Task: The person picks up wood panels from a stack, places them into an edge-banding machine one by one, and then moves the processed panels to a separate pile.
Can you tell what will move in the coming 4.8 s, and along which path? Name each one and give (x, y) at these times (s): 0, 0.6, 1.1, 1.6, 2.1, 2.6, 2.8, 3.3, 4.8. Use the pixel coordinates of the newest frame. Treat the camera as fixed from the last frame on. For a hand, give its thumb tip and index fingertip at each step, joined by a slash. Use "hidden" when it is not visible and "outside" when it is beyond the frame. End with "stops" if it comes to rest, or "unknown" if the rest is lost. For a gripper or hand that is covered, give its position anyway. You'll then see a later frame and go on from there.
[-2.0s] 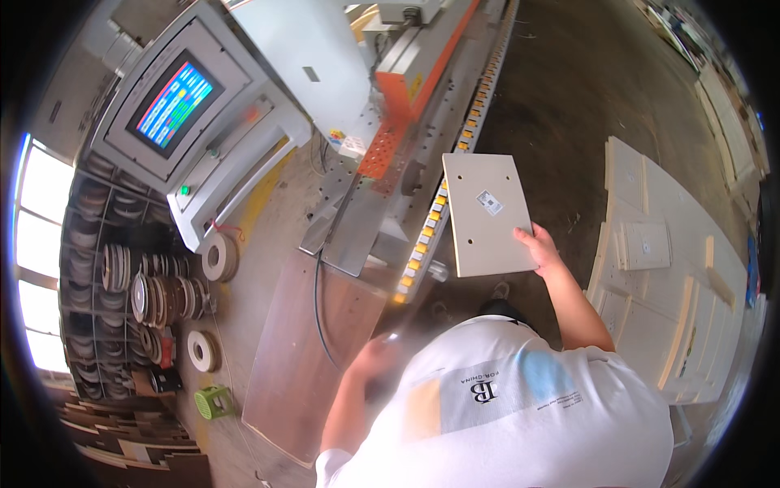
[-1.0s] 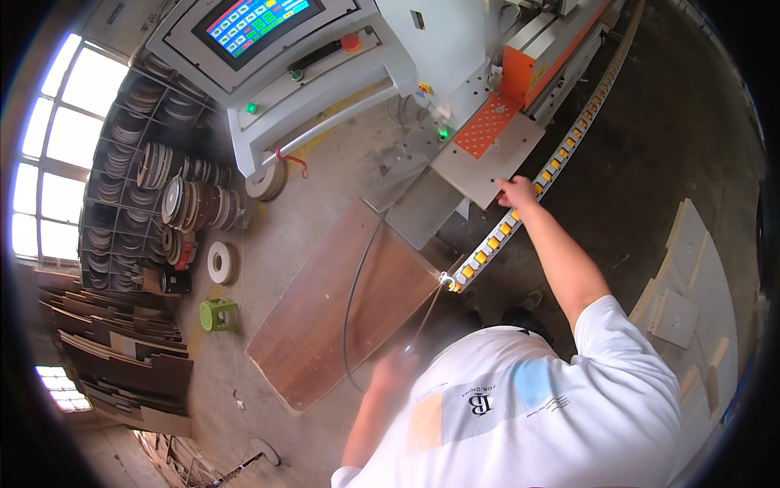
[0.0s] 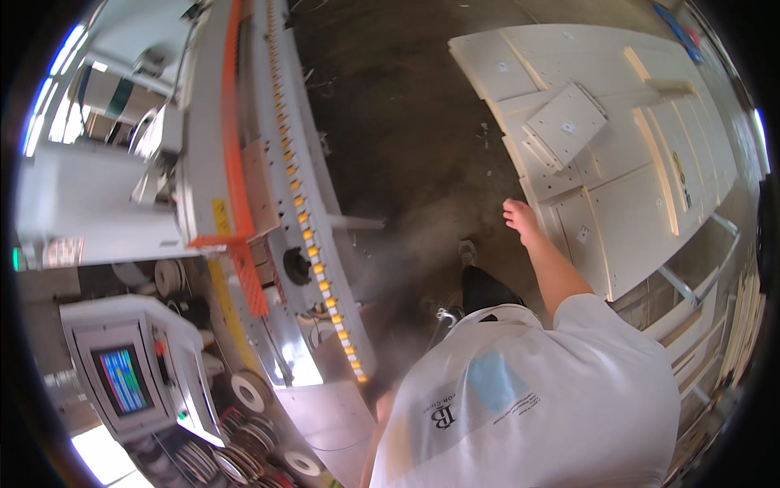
small beige drilled panel: (567, 124) (571, 123) (567, 159) (475, 225) (384, 286) (312, 319) (297, 337) (288, 266) (250, 117)
narrow beige grooved panel: hidden hidden (573, 112) (573, 112) (573, 112) (573, 112) (573, 112) (573, 112) (566, 134)
air blow gun with hose: (373, 409) (424, 359) (415, 358) (405, 358) (408, 392) (395, 427) (403, 426) (411, 433) (423, 348)
left hand: (404, 390)/(396, 389) (409, 376)/(402, 374) (415, 352)/(411, 345) (408, 365)/(393, 356) (414, 402)/(409, 394) (402, 421)/(406, 426) (410, 422)/(413, 427) (417, 432)/(415, 429) (431, 350)/(416, 348)
right hand: (506, 200)/(505, 204) (567, 159)/(570, 167) (573, 193)/(577, 197) (522, 232)/(522, 224) (435, 266)/(427, 251) (344, 304)/(348, 297) (332, 324)/(339, 323) (305, 265)/(314, 266) (561, 152)/(562, 158)

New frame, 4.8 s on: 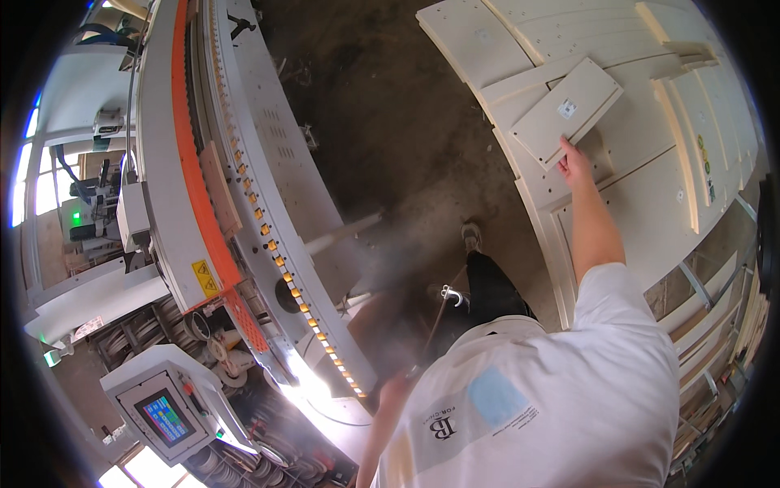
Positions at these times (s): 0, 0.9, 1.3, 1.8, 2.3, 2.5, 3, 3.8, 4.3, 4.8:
narrow beige grooved panel: (567, 112) (425, 233) (359, 324) (314, 364) (295, 392) (287, 391) (250, 351) (215, 292) stops
air blow gun with hose: (414, 370) (391, 378) (360, 416) (384, 471) (388, 431) (386, 427) (368, 411) (401, 375) (425, 346) (503, 359)
left hand: (420, 374)/(409, 367) (398, 386)/(391, 378) (366, 414)/(372, 413) (387, 470)/(384, 471) (392, 432)/(391, 431) (389, 428)/(388, 427) (372, 412)/(372, 410) (375, 374)/(371, 370) (433, 358)/(418, 341) (505, 371)/(495, 357)
right hand: (561, 138)/(562, 142) (482, 231)/(483, 233) (395, 290)/(410, 284) (345, 322)/(329, 295) (348, 348)/(317, 328) (340, 340)/(309, 325) (316, 296)/(286, 281) (408, 205)/(407, 207) (554, 354)/(549, 357) (559, 356)/(554, 357)

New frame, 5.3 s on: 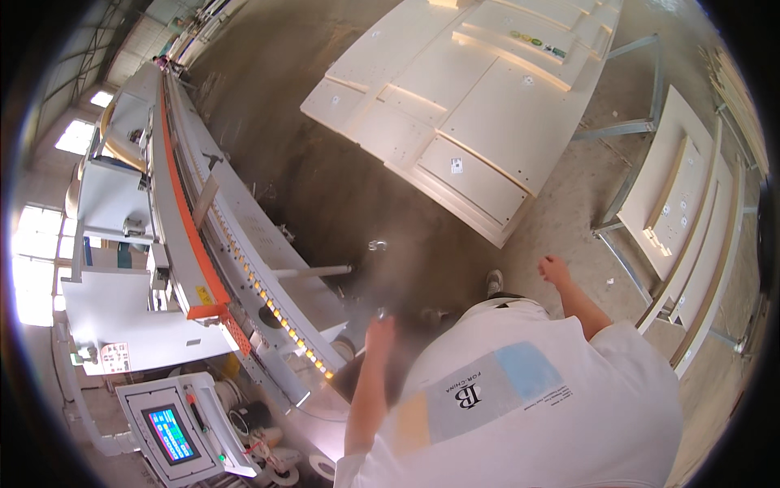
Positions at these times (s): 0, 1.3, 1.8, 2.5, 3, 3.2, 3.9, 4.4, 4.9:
medium beige grooved panel: (473, 181) (426, 223) (352, 289) (312, 305) (305, 275) (299, 260) (207, 204) stops
air blow gun with hose: (381, 315) (360, 367) (341, 428) (343, 423) (294, 396) (278, 402) (247, 462) (264, 449) (256, 443)
left hand: (394, 321)/(389, 324) (389, 362)/(393, 367) (375, 408)/(381, 416) (374, 408)/(377, 407) (331, 397)/(325, 393) (319, 403)/(310, 401) (266, 456)/(268, 457) (269, 442)/(276, 443) (361, 286)/(360, 281)
right hand: (539, 261)/(541, 263) (478, 223)/(473, 221) (375, 269)/(376, 270) (300, 295)/(310, 293) (280, 266)/(291, 264) (271, 250)/(282, 250) (410, 247)/(420, 249) (454, 275)/(459, 274) (498, 260)/(499, 262)

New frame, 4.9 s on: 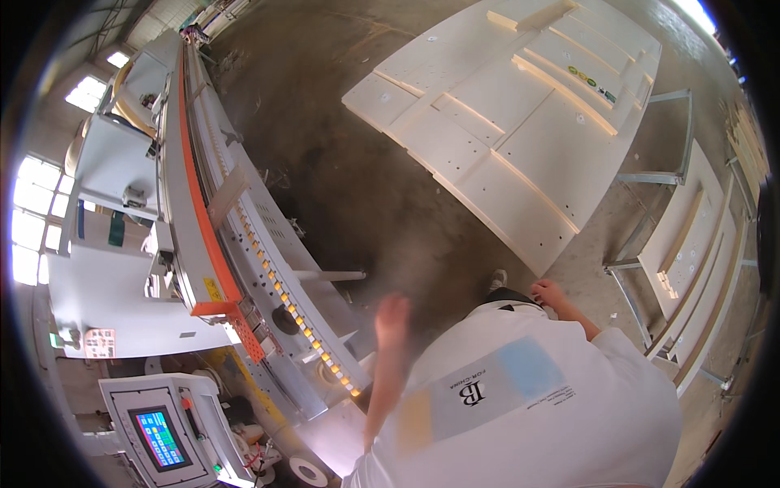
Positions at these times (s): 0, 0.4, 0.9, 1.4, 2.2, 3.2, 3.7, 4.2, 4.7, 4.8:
long beige drilled panel: (417, 132) (417, 132) (417, 132) (394, 129) (336, 191) (285, 290) (267, 253) (244, 121) stops
left hand: (403, 301)/(400, 296) (438, 290)/(440, 288) (395, 228)/(402, 232) (391, 147)/(392, 154) (368, 227)/(365, 224) (335, 308)/(322, 328) (315, 280)/(304, 297) (178, 134)/(181, 121) outside outside
right hand: (532, 287)/(531, 288) (526, 257)/(526, 260) (466, 189)/(466, 193) (439, 208)/(440, 215) (466, 227)/(465, 227) (400, 226)/(400, 222) (383, 197)/(381, 195) (503, 225)/(504, 220) (562, 237)/(562, 243) (552, 229)/(552, 234)

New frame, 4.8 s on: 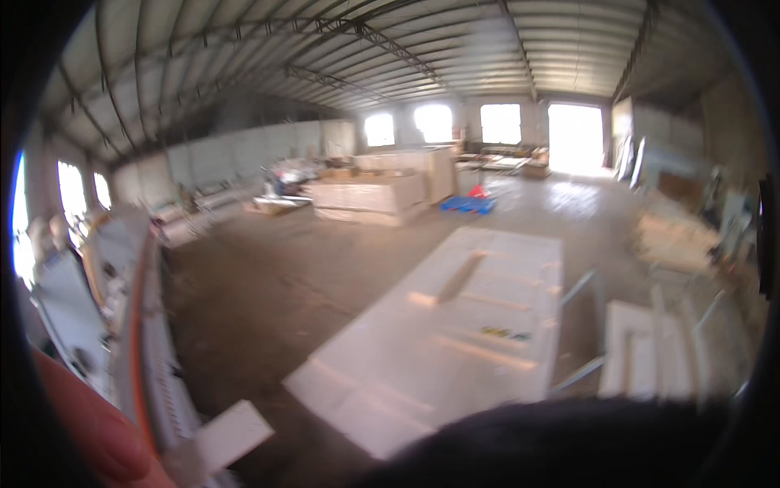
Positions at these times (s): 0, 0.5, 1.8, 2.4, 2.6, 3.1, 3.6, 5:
beige panel with colorful stickers: (494, 320) (494, 320) (494, 320) (482, 328) (478, 343) (460, 385) (451, 395) outside
stack of wide beige panels: hidden hidden (486, 335) (487, 341) (483, 358) (459, 407) (442, 421) (442, 421)
left hand: (358, 380)/(348, 365) (374, 407)/(361, 386) (423, 342)/(412, 340) (420, 349)/(412, 351) (416, 369)/(409, 372) (393, 426)/(386, 422) outside outside
right hand: (490, 468)/(491, 471) outside (527, 373)/(534, 370) (530, 376)/(536, 374) (532, 395)/(537, 390) (531, 436)/(541, 426) (490, 435)/(502, 436) (433, 476)/(427, 487)

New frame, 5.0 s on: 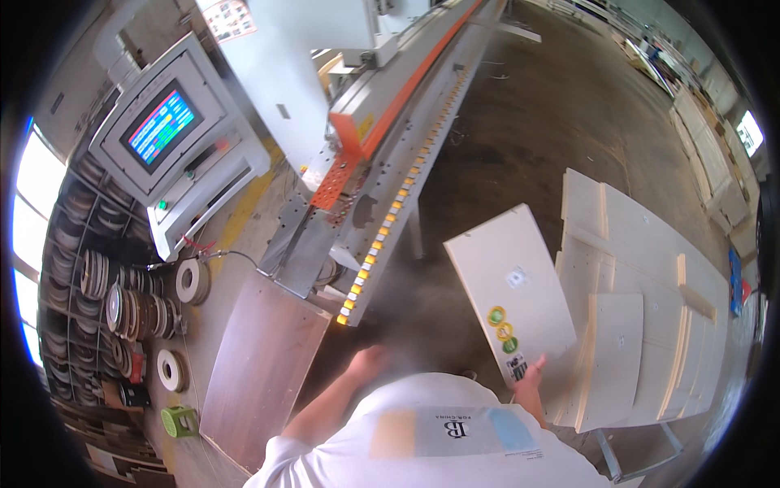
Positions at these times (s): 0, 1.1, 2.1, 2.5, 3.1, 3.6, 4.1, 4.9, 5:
beige panel with colorful stickers: (512, 293) (371, 264) (374, 264) (373, 262) (368, 256) (369, 258) (393, 215) (435, 160) (435, 160)
air blow gun with hose: (205, 255) (182, 275) (317, 362) (322, 395) (321, 354) (306, 363) (313, 372) (361, 361) (374, 361)
left hand: (385, 357)/(384, 351) (180, 271)/(181, 271) (322, 368)/(316, 362) (329, 404)/(321, 399) (331, 360)/(328, 368) (322, 374)/(325, 366) (327, 380)/(330, 374) (356, 372)/(354, 365) (368, 373)/(366, 364)
right hand: (544, 356)/(525, 352) (429, 309)/(436, 304) (456, 288)/(443, 298) (444, 291)/(442, 293) (446, 281)/(440, 285) (425, 292)/(419, 298) (448, 243)/(441, 250) (540, 360)/(532, 360) (547, 386)/(541, 385)

